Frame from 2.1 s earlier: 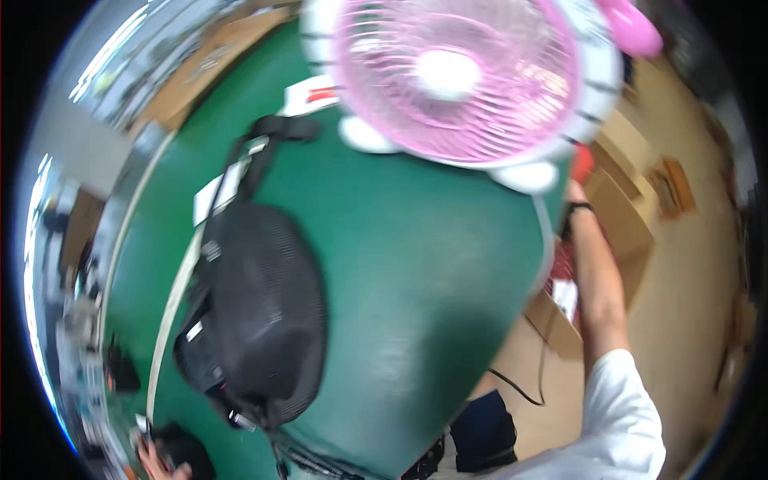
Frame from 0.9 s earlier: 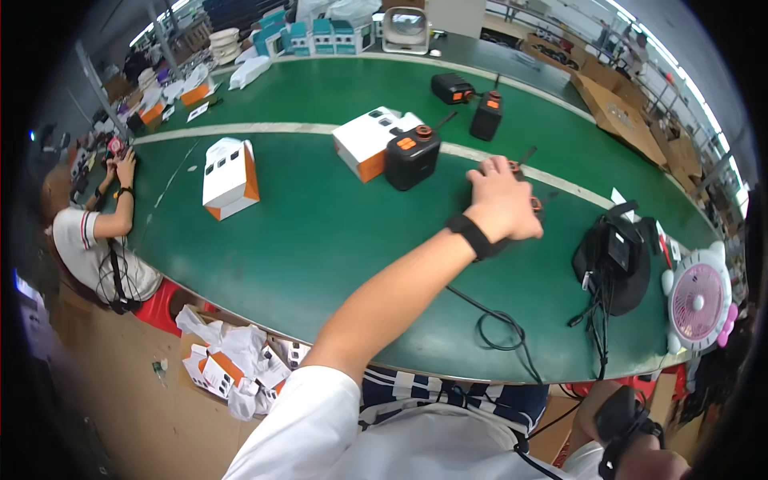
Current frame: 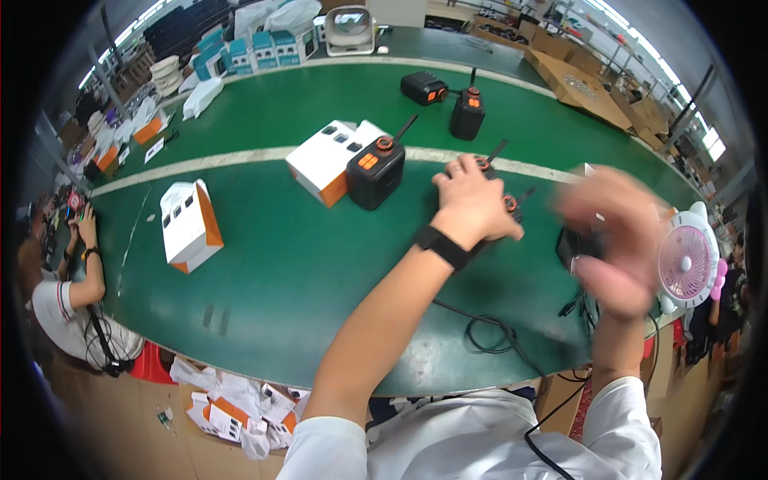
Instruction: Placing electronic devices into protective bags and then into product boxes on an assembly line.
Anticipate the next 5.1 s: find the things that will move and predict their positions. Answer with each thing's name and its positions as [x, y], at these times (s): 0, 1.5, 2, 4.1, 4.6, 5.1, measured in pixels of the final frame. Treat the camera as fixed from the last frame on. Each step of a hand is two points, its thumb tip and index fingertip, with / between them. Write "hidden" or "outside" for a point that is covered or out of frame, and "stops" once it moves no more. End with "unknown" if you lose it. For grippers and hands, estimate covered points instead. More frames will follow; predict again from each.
black speaker with orange buttons: [498, 218] [737, 214] [730, 208] hidden hidden hidden
black speaker with orange buttons: [462, 186] [336, 194] stops
black speaker with orange buttons: [467, 115] [402, 168] hidden [385, 176] stops
black speaker with orange buttons: [424, 88] [424, 88] [435, 102] [400, 233] stops
white protective bag: [202, 97] [202, 97] [202, 97] [202, 97] [239, 92] [285, 71]
left hand: [512, 234]/[491, 190] [421, 168]/[423, 132] [476, 111]/[463, 81] [231, 63]/[219, 64] [267, 110]/[257, 111] [309, 0]/outside
right hand: [586, 305]/[586, 208] [745, 230]/[746, 223] [735, 220]/[741, 226] unknown

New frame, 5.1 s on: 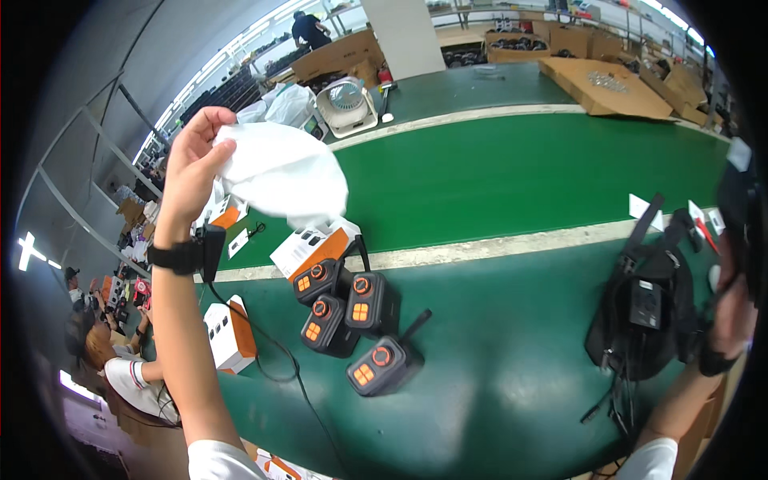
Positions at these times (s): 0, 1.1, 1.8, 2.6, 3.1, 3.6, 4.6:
black speaker with orange buttons: hidden [665, 265] [689, 181] hidden hidden hidden hidden
white and orange product box: [312, 248] [312, 248] [312, 248] [312, 248] [306, 189] [391, 267] [518, 379]
white protective bag: [283, 172] [584, 229] [675, 189] [737, 193] [751, 244] [659, 340] hidden
left hand: [230, 143]/[231, 124] [629, 256]/[615, 244] [661, 340]/[664, 334] [323, 217]/[316, 187] [256, 173]/[246, 184] [488, 307]/[479, 282] [498, 335]/[484, 309]

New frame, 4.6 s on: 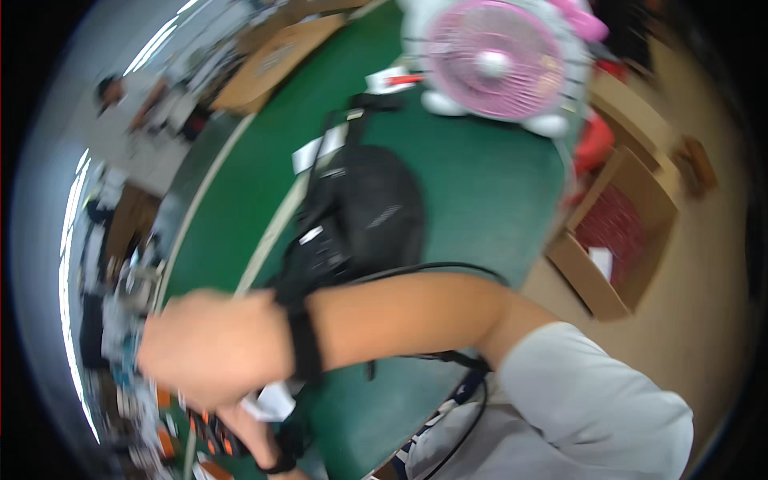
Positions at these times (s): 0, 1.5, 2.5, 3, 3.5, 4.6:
black speaker with orange buttons: hidden [285, 433] [278, 413] [180, 442] [208, 465] [207, 460]
white and orange product box: [266, 402] [137, 311] stops
white and orange product box: [217, 479] [217, 479] [167, 473] [232, 464] stops
white protective bag: hidden hidden [152, 475] [159, 432] [171, 408] [154, 401]
left hand: [248, 381]/[232, 372] [314, 435]/[270, 413] outside [130, 458]/[141, 456] [156, 429]/[158, 423] [148, 397]/[141, 390]
right hand: [209, 380]/[200, 366] [300, 441]/[255, 416] [295, 416]/[277, 384] [180, 389]/[167, 331] [243, 452]/[192, 436] [249, 454]/[182, 432]

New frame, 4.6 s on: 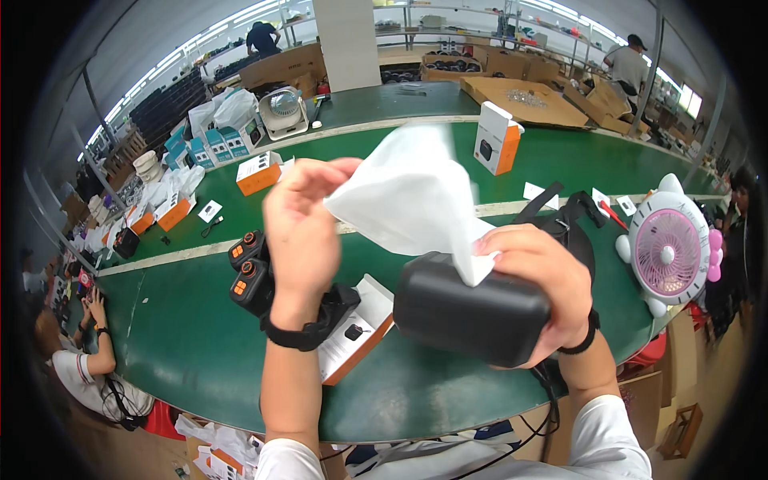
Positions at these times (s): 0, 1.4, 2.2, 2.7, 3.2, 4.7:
black speaker with orange buttons: [470, 310] [518, 233] [474, 229] [508, 208] [485, 228] [374, 270]
white and orange product box: [356, 328] [356, 328] [356, 328] [356, 328] [356, 328] [362, 269]
white protective bag: [412, 198] [403, 205] [404, 241] [451, 208] [477, 223] [357, 284]
left hand: [338, 183]/[348, 169] [345, 182]/[343, 200] [381, 202]/[383, 215] [485, 265]/[472, 269] [539, 341]/[524, 331] [351, 265]/[355, 267]
right hand: [480, 337]/[493, 260] [558, 252]/[518, 189] [537, 242]/[488, 204] [481, 228]/[479, 192] [482, 249]/[494, 196] [381, 295]/[370, 255]

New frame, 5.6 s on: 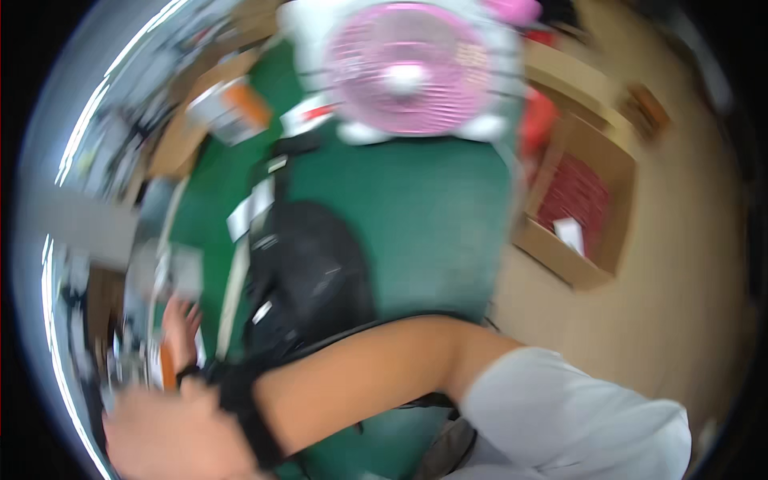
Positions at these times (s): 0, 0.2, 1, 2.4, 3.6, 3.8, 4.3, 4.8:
black speaker with orange buttons: [233, 447] [233, 447] [233, 447] [233, 447] [233, 447] [233, 447] [240, 449] outside
white and orange product box: [168, 274] [184, 233] stops
white and orange product box: [165, 354] [168, 330] [190, 294] outside outside stops
white protective bag: [170, 273] [170, 221] [170, 221] hidden hidden hidden hidden hidden
white protective bag: hidden hidden hidden [156, 437] [169, 467] outside [195, 474] [220, 464]
left hand: [163, 313]/[170, 311] [178, 289]/[168, 294] [195, 286]/[172, 300] outside/[249, 467] outside outside outside outside
right hand: [189, 476]/[148, 451] [157, 213]/[141, 189] [177, 156]/[174, 143] [93, 354]/[102, 349] outside outside [227, 454]/[229, 437] outside

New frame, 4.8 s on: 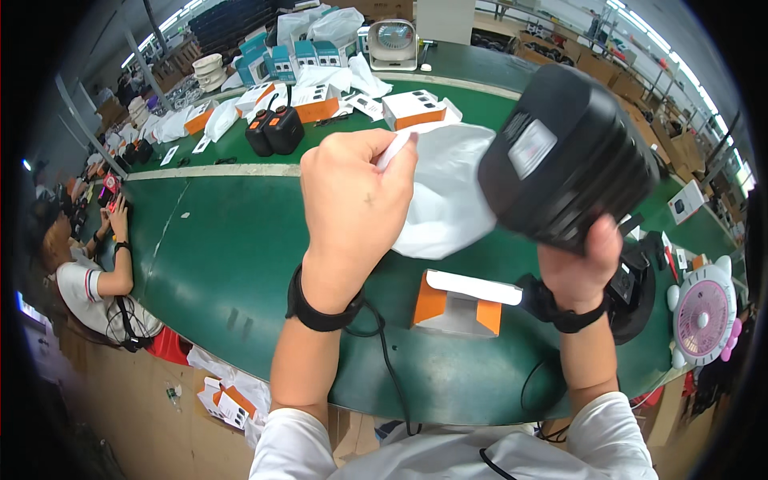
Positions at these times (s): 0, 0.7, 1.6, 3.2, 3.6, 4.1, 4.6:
black speaker with orange buttons: [569, 158] [520, 167] hidden hidden hidden hidden hidden
white and orange product box: [460, 304] [460, 304] [412, 305] [625, 192] stops
white protective bag: [444, 192] [502, 172] [458, 277] hidden hidden hidden hidden
white protective bag: [366, 78] [366, 78] [366, 78] [404, 70] [564, 177] [602, 228] [546, 167]
left hand: [400, 143]/[384, 154] [552, 342]/[569, 309] [417, 283]/[420, 255] [421, 77]/[408, 79] [549, 84]/[547, 81] [598, 237]/[599, 191] [515, 107]/[511, 108]
right hand: [608, 226]/[567, 148] [492, 256]/[515, 184] [482, 325]/[475, 263] unknown

